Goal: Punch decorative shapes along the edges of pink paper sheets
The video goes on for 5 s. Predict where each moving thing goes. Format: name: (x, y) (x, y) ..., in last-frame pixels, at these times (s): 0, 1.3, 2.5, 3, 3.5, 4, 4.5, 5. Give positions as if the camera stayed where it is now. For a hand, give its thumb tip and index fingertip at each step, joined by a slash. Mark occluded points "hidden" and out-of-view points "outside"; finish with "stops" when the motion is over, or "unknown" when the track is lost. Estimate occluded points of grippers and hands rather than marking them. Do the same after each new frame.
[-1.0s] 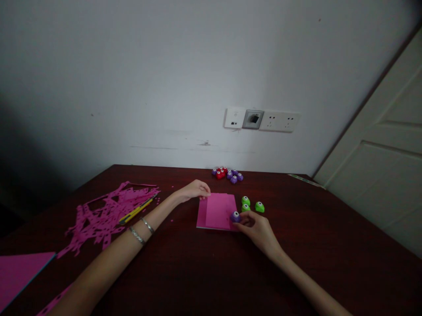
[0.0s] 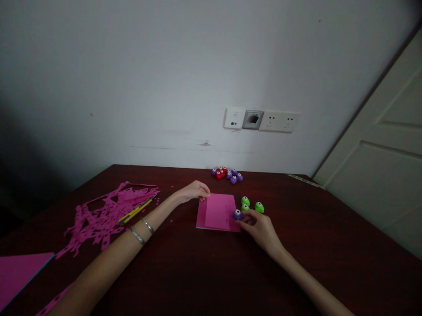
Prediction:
purple craft punch: (237, 215) (236, 216) (231, 221) (229, 226) (228, 223) stops
left hand: (210, 197)/(210, 196) (212, 199)/(212, 197) (211, 196)/(211, 196) (211, 199)/(212, 199) (210, 198)/(211, 198) (209, 199)/(209, 199) (211, 219)/(216, 204) (212, 224)/(215, 206)
right hand: (237, 221)/(239, 218) (236, 222)/(237, 219) (234, 227)/(230, 219) (232, 231)/(227, 223) (232, 227)/(227, 221) stops

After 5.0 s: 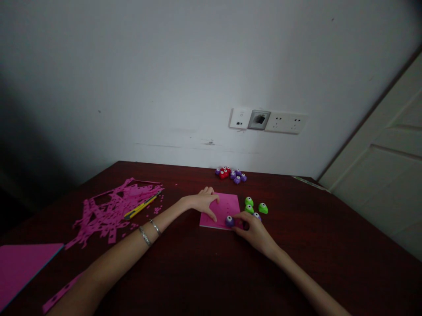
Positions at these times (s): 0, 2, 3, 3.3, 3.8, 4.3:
left hand: (216, 223)/(219, 205) (236, 220)/(222, 228) (236, 220)/(227, 232) (221, 207)/(220, 207) (219, 217)/(217, 210) (219, 218)/(216, 210)

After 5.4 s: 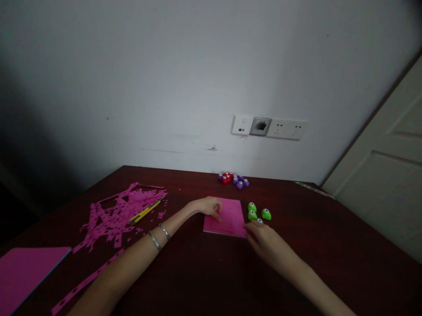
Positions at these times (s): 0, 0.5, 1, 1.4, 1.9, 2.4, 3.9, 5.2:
purple craft punch: (220, 176) (220, 176) (220, 176) (220, 176) (221, 176) (218, 175) (230, 215) (240, 233)
left hand: (221, 223)/(219, 215) (221, 223)/(220, 215) (217, 179)/(213, 176) (220, 179)/(214, 176) (221, 178)/(217, 177) (218, 177)/(215, 178) (223, 218)/(231, 214) (216, 211)/(215, 201)
right hand: (250, 232)/(242, 233) (240, 231)/(233, 232) (239, 233)/(232, 232) (239, 232)/(232, 232) (240, 232)/(232, 233) (240, 232)/(233, 233) (236, 224)/(236, 216) (242, 240)/(237, 236)

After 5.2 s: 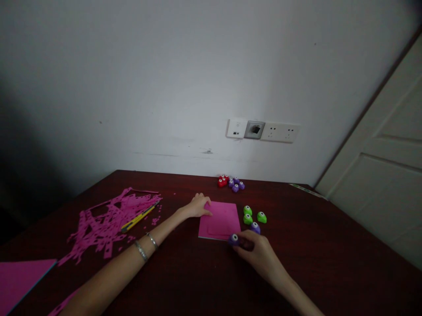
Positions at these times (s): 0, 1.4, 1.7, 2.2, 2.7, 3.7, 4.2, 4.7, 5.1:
small pink paper sheet: (220, 220) (220, 213) (220, 215) (222, 212) (223, 213) (225, 213) (224, 217) (222, 219) (223, 221)
purple craft punch: (234, 240) (241, 230) (243, 227) (244, 227) (243, 228) (239, 228) (233, 230) (230, 230) (229, 231)
left hand: (212, 216)/(211, 206) (210, 205)/(211, 206) (210, 206)/(211, 207) (212, 205)/(212, 206) (213, 205)/(212, 207) (215, 206)/(215, 206) (214, 208)/(213, 209) (216, 208)/(216, 201) (216, 231)/(225, 212)
right hand: (238, 246)/(232, 242) (242, 234)/(240, 230) (244, 232)/(242, 227) (243, 232)/(244, 228) (241, 233)/(243, 229) (238, 233)/(241, 229) (232, 234)/(239, 234) (229, 237)/(237, 235) (235, 237)/(237, 240)

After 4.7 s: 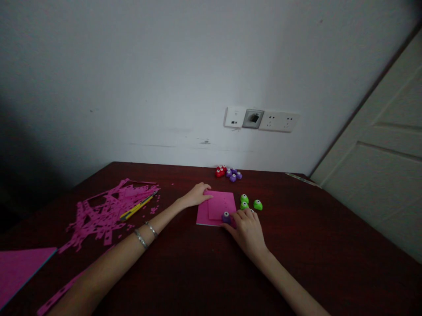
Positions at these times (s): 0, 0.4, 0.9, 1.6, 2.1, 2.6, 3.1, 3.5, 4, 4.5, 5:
left hand: (213, 197)/(213, 191) (213, 219)/(222, 201) (213, 221)/(221, 202) (217, 194)/(219, 191) (228, 200)/(217, 208) (231, 210)/(219, 219) (233, 214)/(217, 222) (232, 215)/(215, 224) (232, 216)/(215, 219) (233, 217)/(215, 218) (221, 216)/(214, 210)
right hand: (225, 223)/(233, 221) (231, 223)/(232, 225) (230, 223)/(231, 225) (233, 214)/(235, 221) (222, 212)/(234, 221) (221, 214)/(234, 220) (221, 216)/(234, 220) (220, 216)/(232, 222) (222, 218)/(232, 221) (222, 218)/(232, 223) (223, 214)/(231, 216)

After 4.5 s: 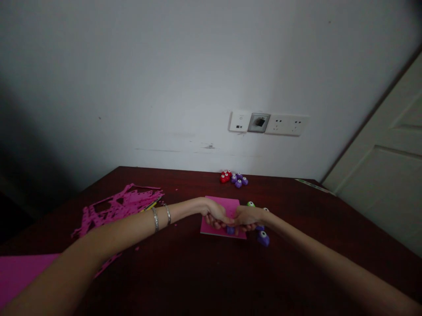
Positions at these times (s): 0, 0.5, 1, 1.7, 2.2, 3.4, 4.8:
purple craft punch: (231, 230) (230, 229) (229, 226) (242, 220) (276, 225) stops
left hand: (240, 227)/(221, 227) (227, 225)/(220, 218) (219, 224)/(218, 216) (217, 224)/(219, 214) (216, 224)/(218, 216) (218, 218)/(219, 215) (224, 181)/(219, 179)
right hand: (227, 227)/(239, 233) (229, 222)/(238, 225) (227, 228)/(237, 237) (241, 224)/(249, 232) (278, 228)/(283, 231) (233, 219)/(233, 223) (239, 223)/(233, 221)

